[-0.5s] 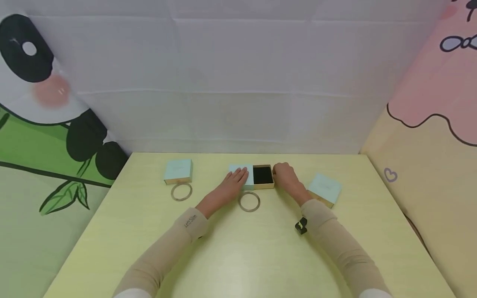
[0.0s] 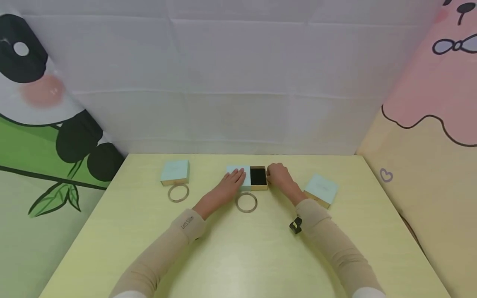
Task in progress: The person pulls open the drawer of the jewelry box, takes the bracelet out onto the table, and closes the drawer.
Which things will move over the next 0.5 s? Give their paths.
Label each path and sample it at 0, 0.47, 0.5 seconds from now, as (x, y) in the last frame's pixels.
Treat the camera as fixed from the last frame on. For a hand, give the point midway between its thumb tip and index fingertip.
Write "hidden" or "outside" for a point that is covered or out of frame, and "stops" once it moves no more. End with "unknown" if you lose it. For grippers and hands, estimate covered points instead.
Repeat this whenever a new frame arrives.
right hand: (263, 178) (248, 182) (247, 182)

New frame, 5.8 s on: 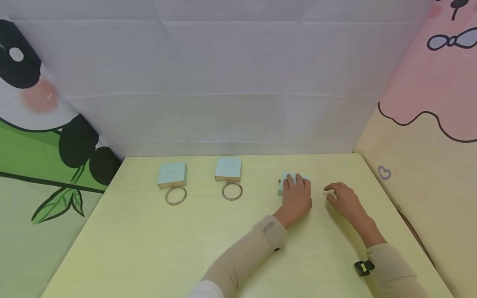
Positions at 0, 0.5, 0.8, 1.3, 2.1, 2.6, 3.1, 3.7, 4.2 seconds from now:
light blue jewelry box with drawer: (294, 185) (283, 179) (282, 179) (282, 180) (282, 181) (278, 177) (279, 175) (279, 173) (284, 173)
left hand: (300, 189) (287, 187) (287, 186) (292, 179) (286, 177) (280, 180) (277, 175) (276, 172) (275, 172)
right hand: (319, 192) (317, 192) (318, 193) (315, 192) (316, 191) (314, 192) (298, 180) (285, 171) (298, 171)

